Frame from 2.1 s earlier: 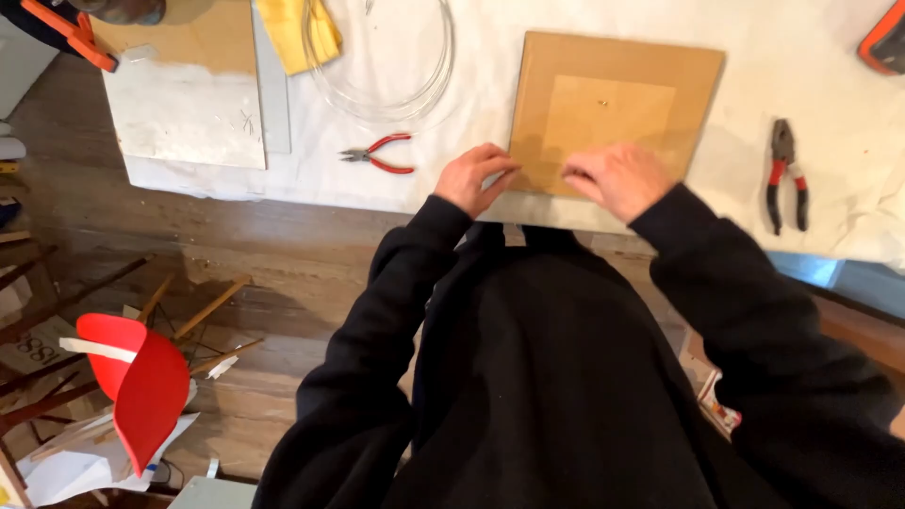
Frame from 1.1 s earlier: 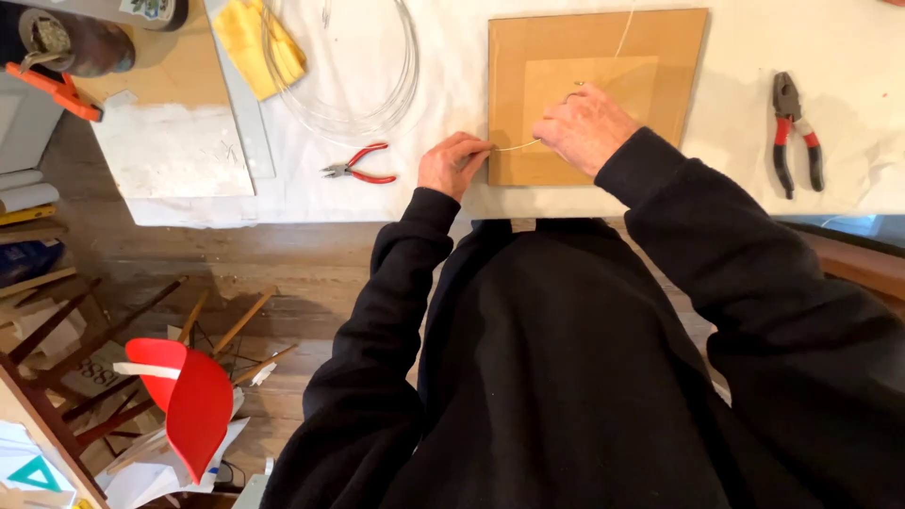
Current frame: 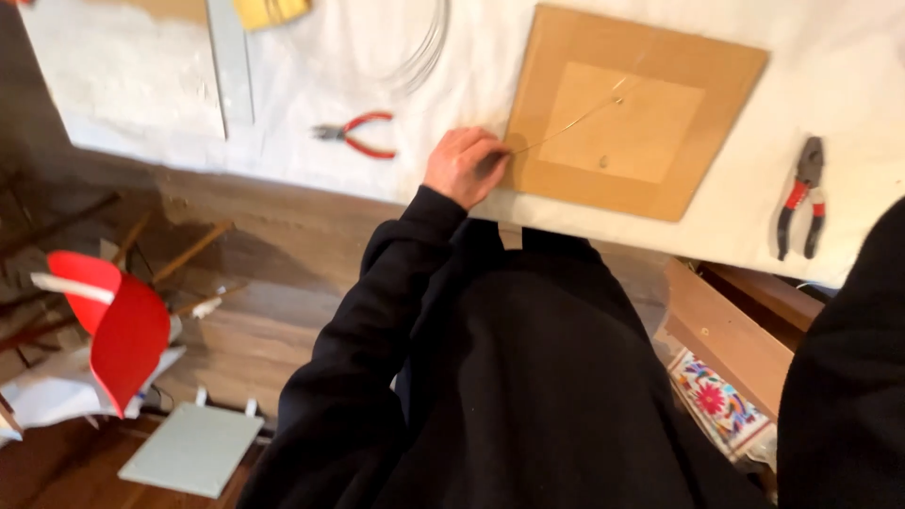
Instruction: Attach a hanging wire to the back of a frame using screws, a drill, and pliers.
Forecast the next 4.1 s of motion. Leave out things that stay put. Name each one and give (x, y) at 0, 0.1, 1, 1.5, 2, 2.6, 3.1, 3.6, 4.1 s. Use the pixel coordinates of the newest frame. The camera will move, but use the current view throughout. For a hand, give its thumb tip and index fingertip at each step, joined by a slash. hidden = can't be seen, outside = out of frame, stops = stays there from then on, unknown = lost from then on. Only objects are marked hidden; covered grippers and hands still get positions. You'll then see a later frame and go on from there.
orange and black cordless drill: (867, 131) (867, 131) (481, 227) (474, 219) (479, 209) (494, 196) stops
cut length of thin hanging wire: (583, 117) (582, 128) (607, 118) (611, 113) (601, 112) (601, 88) (599, 84) (602, 82) (602, 92)
small metal screw: (508, 154) (510, 155) (527, 163) (530, 162) (528, 157) (530, 149) stops
left hand: (502, 156)/(500, 151) (498, 163)/(498, 155) (494, 172)/(490, 160) (495, 172)/(491, 158) (492, 170)/(486, 156) (491, 165)/(482, 154) stops

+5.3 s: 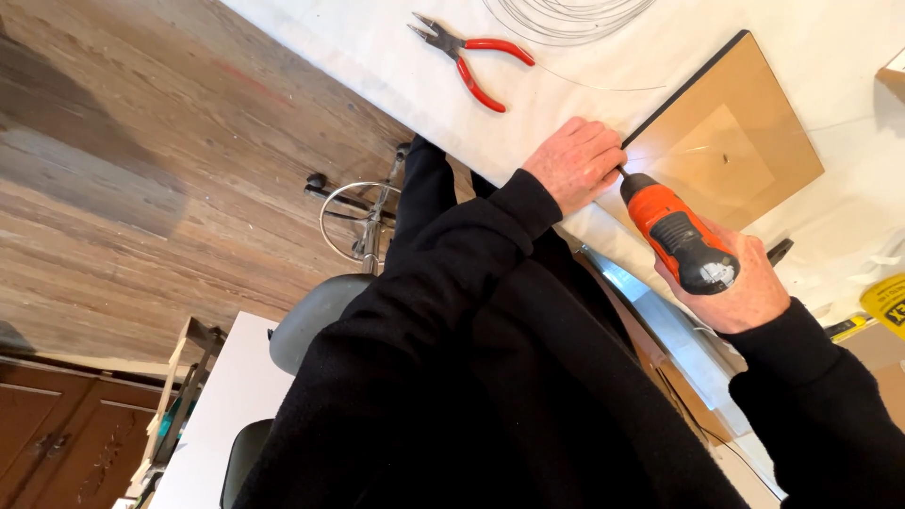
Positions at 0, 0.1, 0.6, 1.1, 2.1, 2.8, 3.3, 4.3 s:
orange and black cordless drill: (679, 236) (679, 236) (678, 236) (722, 286) outside outside stops
cut length of thin hanging wire: (700, 148) (708, 147) (712, 154) (689, 148) (644, 137) (644, 137) (644, 143) (696, 173)
small metal screw: (619, 167) (621, 167) (618, 168) (596, 162) (554, 149) stops
small metal screw: (724, 158) (724, 158) (724, 158) (724, 158) (724, 158) hidden hidden (782, 184)
left hand: (614, 176)/(620, 160) (613, 175)/(619, 161) (613, 177)/(620, 161) (607, 181)/(610, 170) (533, 113)/(515, 135) (701, 152)/(732, 117) (786, 129)/(796, 99) (802, 200)/(807, 187)
right hand: (658, 267)/(668, 228) (658, 267)/(666, 229) (660, 267)/(668, 227) (681, 312)/(694, 269) (840, 277)/(876, 270) (702, 190)/(717, 185) (691, 184)/(704, 182) (836, 201)/(833, 192)

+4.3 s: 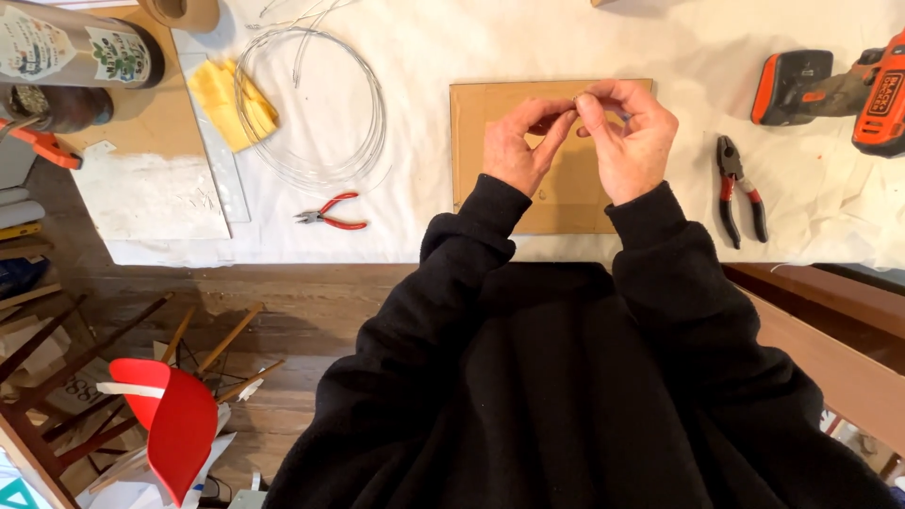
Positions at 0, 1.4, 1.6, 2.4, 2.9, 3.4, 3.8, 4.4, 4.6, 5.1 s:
cut length of thin hanging wire: (544, 139) (504, 200) (501, 205) (494, 213) (496, 213) (493, 216) stops
small metal screw: (578, 105) (613, 154) (614, 153) (610, 175) (616, 185) (611, 205) (592, 217) stops
left hand: (572, 115)/(569, 103) (604, 168)/(607, 159) (600, 172)/(606, 160) (601, 188)/(604, 183) (603, 194)/(606, 190) (598, 213)/(599, 210) (587, 221)/(589, 217) (580, 224)/(577, 220) (580, 223)/(577, 220) (581, 215)/(578, 212)
right hand: (583, 100)/(588, 90) (628, 145)/(628, 150) (629, 142)/(623, 159) (625, 169)/(622, 180) (625, 188)/(637, 185) (615, 212)/(626, 210) (604, 221)/(606, 224) (599, 224)/(608, 215) (602, 222)/(606, 216) (596, 215)/(605, 213)

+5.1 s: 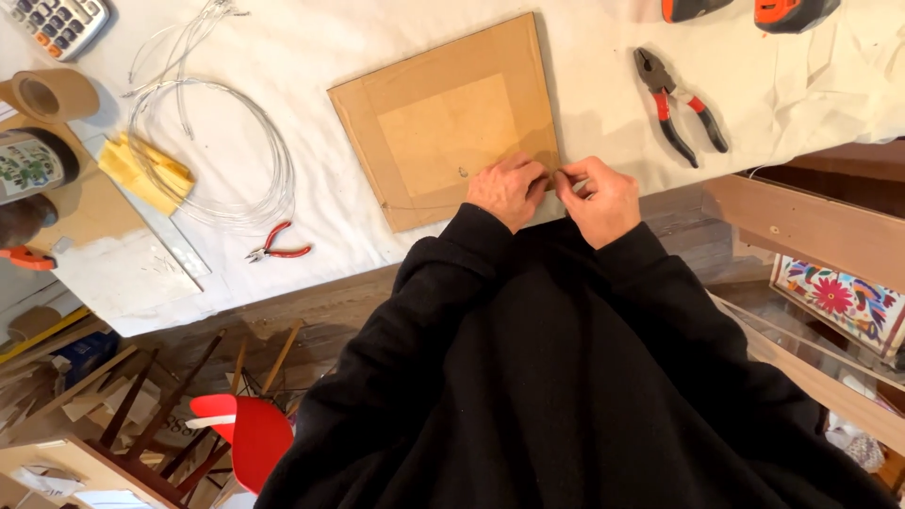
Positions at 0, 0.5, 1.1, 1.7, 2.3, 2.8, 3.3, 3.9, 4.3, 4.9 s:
orange and black cordless drill: (778, 11) (778, 11) (778, 11) (778, 11) (778, 11) (778, 11) (778, 11) (636, 180) (600, 190) (604, 191)
cut length of thin hanging wire: (458, 205) (463, 186) (465, 190) (460, 188) (462, 187) (463, 189) (460, 177) (462, 172) (462, 182) (464, 186)
small metal screw: (553, 177) (555, 159) (553, 155) (551, 150) (552, 152) (551, 150) stops
left hand: (543, 181)/(540, 179) (546, 167)/(548, 161) (546, 163)/(546, 155) (544, 158)/(542, 149) (546, 161)/(543, 152) (545, 156)/(543, 150) stops
right hand: (556, 178)/(566, 173) (557, 160)/(561, 164) (559, 154)/(562, 162) (558, 152)/(558, 159) (559, 155)/(561, 163) (561, 152)/(564, 160) (697, 50)/outside (679, 184)/(636, 172) (600, 225)/(600, 186) (608, 225)/(605, 185)

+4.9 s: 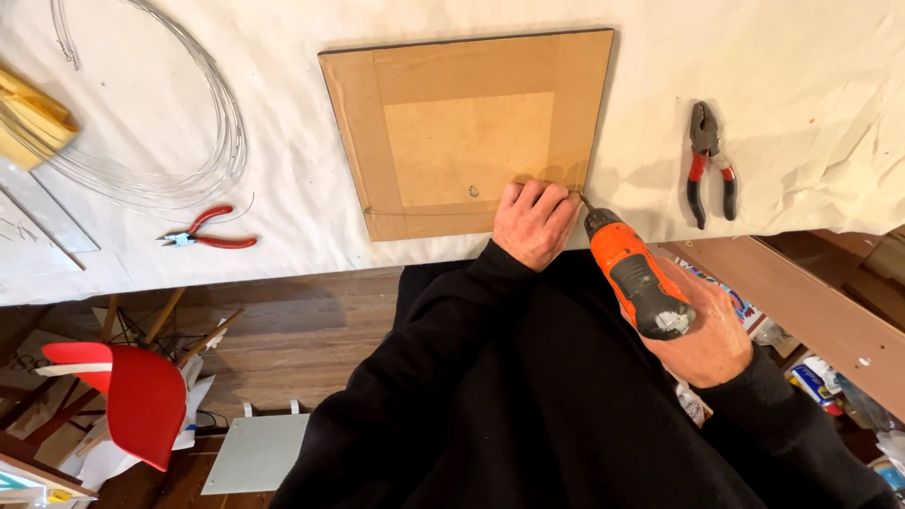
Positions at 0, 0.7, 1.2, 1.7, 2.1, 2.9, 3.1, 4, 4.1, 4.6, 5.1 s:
orange and black cordless drill: (639, 277) (620, 278) (622, 276) (626, 275) stops
right hand: (627, 305)/(632, 261) (618, 316)/(629, 271) (621, 307)/(636, 272) (627, 310)/(640, 271) (628, 307)/(642, 270) (633, 308)/(643, 264) (634, 306)/(644, 263) (632, 298)/(644, 261) (633, 296)/(644, 261) (634, 293)/(645, 259) (639, 289)/(646, 252)

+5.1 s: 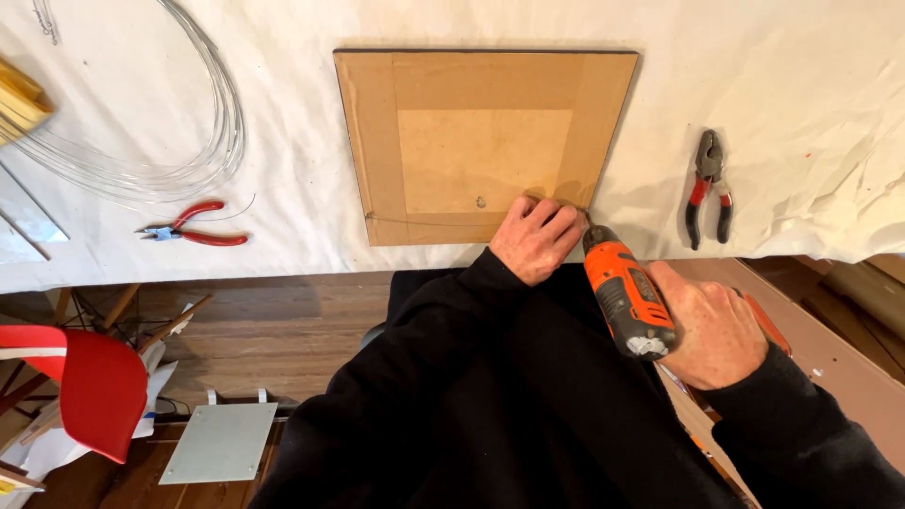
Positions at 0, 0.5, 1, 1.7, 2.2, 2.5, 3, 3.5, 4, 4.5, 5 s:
orange and black cordless drill: (628, 297) (632, 295) (637, 295) (642, 292) (607, 347) (506, 312) (463, 269) (449, 267) (456, 261) stops
left hand: (570, 238)/(579, 219) (571, 238)/(582, 218) (572, 244)/(582, 223) (575, 244)/(586, 222) (463, 246)/(454, 238) (420, 226)/(365, 199) (415, 211)/(372, 176) (411, 200)/(373, 173) (410, 200)/(372, 169) (409, 198)/(367, 167) (407, 202)/(364, 171)
right hand: (635, 312)/(643, 276) (643, 310)/(650, 277) (647, 310)/(659, 283) (653, 303)/(669, 284) (621, 378)/(606, 326) (500, 344)/(493, 308) (455, 303)/(454, 267) (446, 294)/(437, 252) (455, 289)/(448, 239) (454, 292)/(452, 244) (455, 291)/(459, 249)

